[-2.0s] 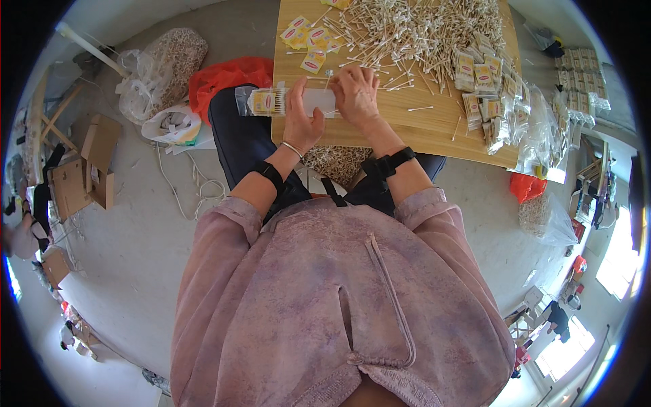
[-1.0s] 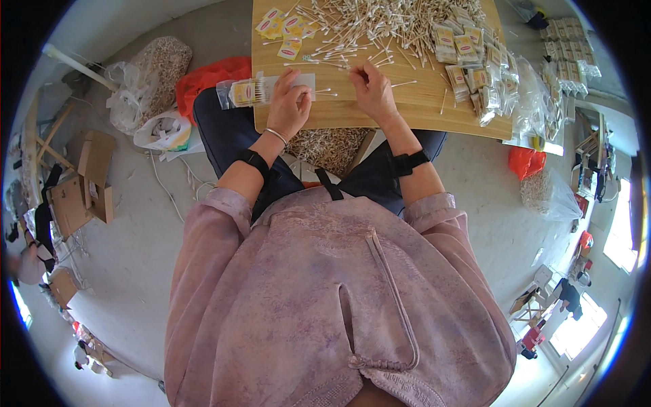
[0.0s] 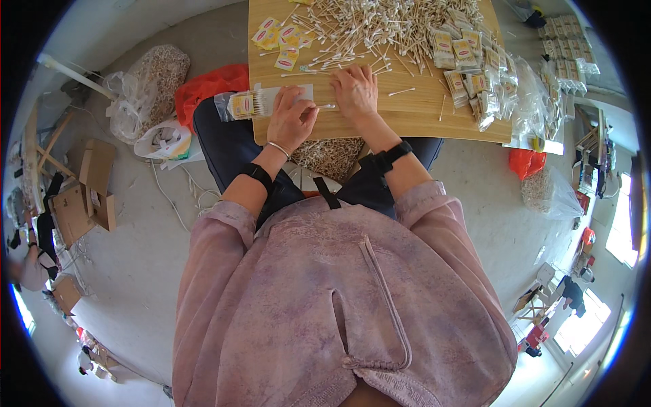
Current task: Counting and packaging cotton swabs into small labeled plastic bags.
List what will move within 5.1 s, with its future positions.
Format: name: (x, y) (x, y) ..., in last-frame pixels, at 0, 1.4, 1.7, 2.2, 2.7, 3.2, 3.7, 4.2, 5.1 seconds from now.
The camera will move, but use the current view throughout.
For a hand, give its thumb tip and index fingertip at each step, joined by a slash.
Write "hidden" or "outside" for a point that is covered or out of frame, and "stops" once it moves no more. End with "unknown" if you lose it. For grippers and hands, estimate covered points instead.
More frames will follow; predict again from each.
single wooden cotton swab: (401, 92) (401, 92) (401, 92) (401, 92) (401, 92) (401, 92) (401, 92) (383, 98) (350, 87)
left hand: (314, 111)/(311, 106) (314, 110)/(311, 98) (314, 110)/(307, 92) (312, 107)/(299, 83) (311, 107)/(291, 82) (313, 112)/(308, 94) (313, 111)/(303, 81) (313, 112)/(311, 96) (315, 113)/(312, 99)
right hand: (334, 84)/(333, 79) (355, 83)/(352, 76) (325, 95)/(324, 89) (330, 85)/(329, 80) (326, 99)/(328, 97) (334, 114)/(333, 107) (316, 100)/(312, 93) (391, 90)/(397, 85) (352, 96)/(357, 85)

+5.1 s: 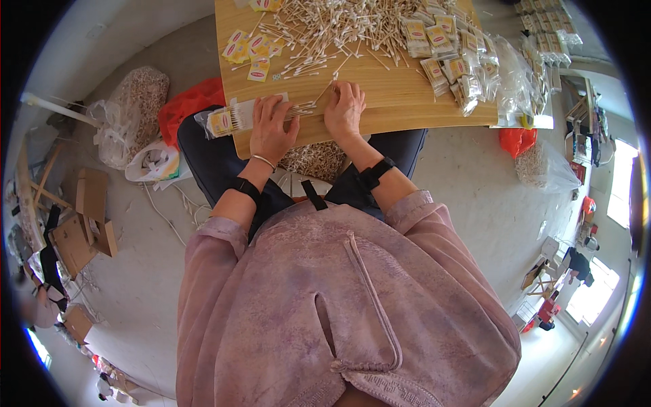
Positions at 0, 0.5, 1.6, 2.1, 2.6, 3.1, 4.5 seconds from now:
bunch of wooden cotton swabs: (300, 109) (301, 110) (296, 107) (297, 107) (280, 109) stops
left hand: (295, 119)/(290, 105) (297, 119)/(293, 105) (298, 119)/(290, 100) (296, 117)/(281, 90) (270, 112)/(261, 87) (258, 105)/(255, 87) (257, 101)/(260, 83)
right hand: (331, 96)/(335, 85) (321, 94)/(324, 82) (295, 85)/(292, 82) (314, 93)/(311, 84) (293, 103)/(296, 78) (282, 135)/(287, 98) (279, 112)/(284, 79)

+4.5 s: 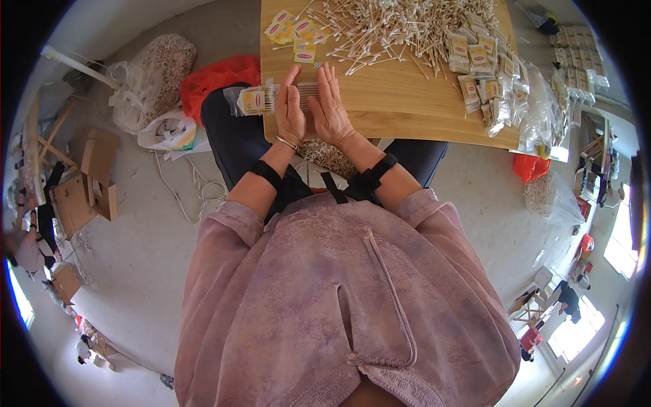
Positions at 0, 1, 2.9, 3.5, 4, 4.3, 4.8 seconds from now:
right hand: (311, 100)/(321, 68) (342, 72)/(343, 70) (366, 86)/(360, 72) (319, 88)/(315, 74) (331, 78)/(326, 67) stops

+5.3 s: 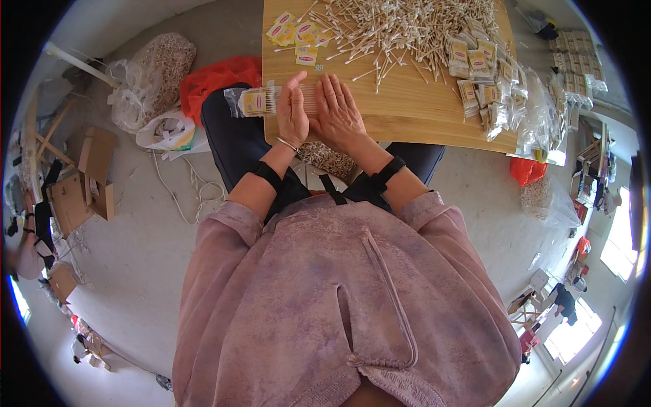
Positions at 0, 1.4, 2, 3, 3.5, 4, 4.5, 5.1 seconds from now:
left hand: (296, 88)/(303, 74) (317, 122)/(315, 106) (317, 121)/(312, 101) (320, 113)/(311, 94) (321, 113)/(311, 92) (323, 110)/(309, 89) (324, 108)/(309, 88) (309, 105)/(307, 87)

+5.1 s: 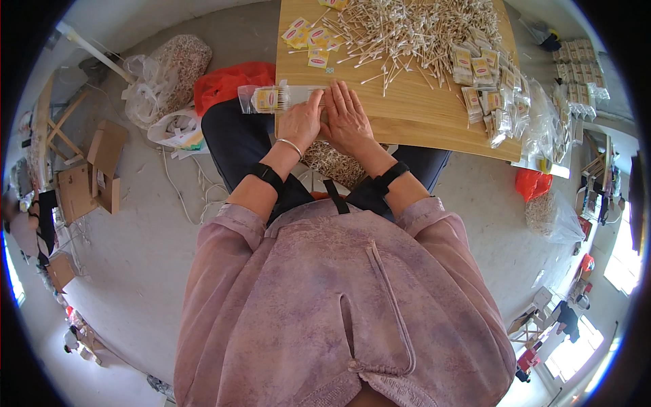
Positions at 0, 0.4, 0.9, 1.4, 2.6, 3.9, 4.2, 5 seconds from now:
bunch of wooden cotton swabs: (320, 99) (317, 99) (314, 103) (310, 103) (302, 103) (292, 101) (287, 102) (284, 101)
left hand: (319, 109)/(318, 91) (317, 101)/(309, 79) (309, 95)/(308, 76) (300, 92)/(306, 78) (256, 88)/(249, 75) (264, 91)/(268, 84) (264, 92)/(268, 85) (254, 97)/(268, 100)
right hand: (321, 120)/(329, 89) (318, 120)/(329, 89) (315, 122)/(327, 93) (307, 124)/(324, 91) (302, 123)/(320, 89) (300, 95)/(309, 67) (297, 95)/(305, 68) (292, 89)/(296, 69)

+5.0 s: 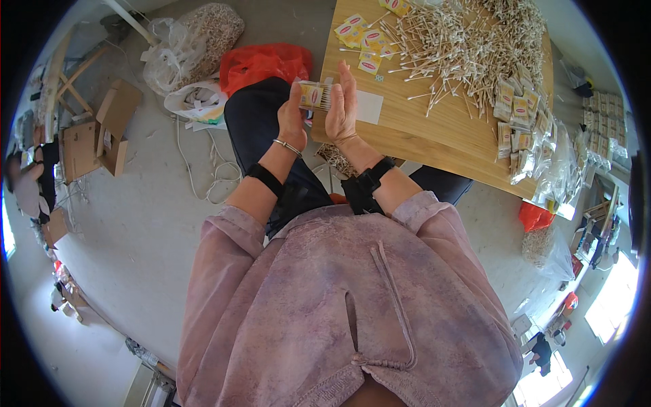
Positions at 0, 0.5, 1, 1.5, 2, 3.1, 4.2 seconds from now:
left hand: (290, 85)/(303, 90) (307, 81)/(302, 80) (295, 81)/(273, 88) (307, 86)/(302, 85) (306, 84)/(304, 83) (310, 101)/(309, 99) (319, 95)/(311, 91)
right hand: (335, 88)/(341, 66) (334, 87)/(336, 66) (325, 86)/(330, 65) (323, 84)/(326, 64) (323, 84)/(326, 65) (318, 87)/(314, 76) (323, 85)/(320, 73)

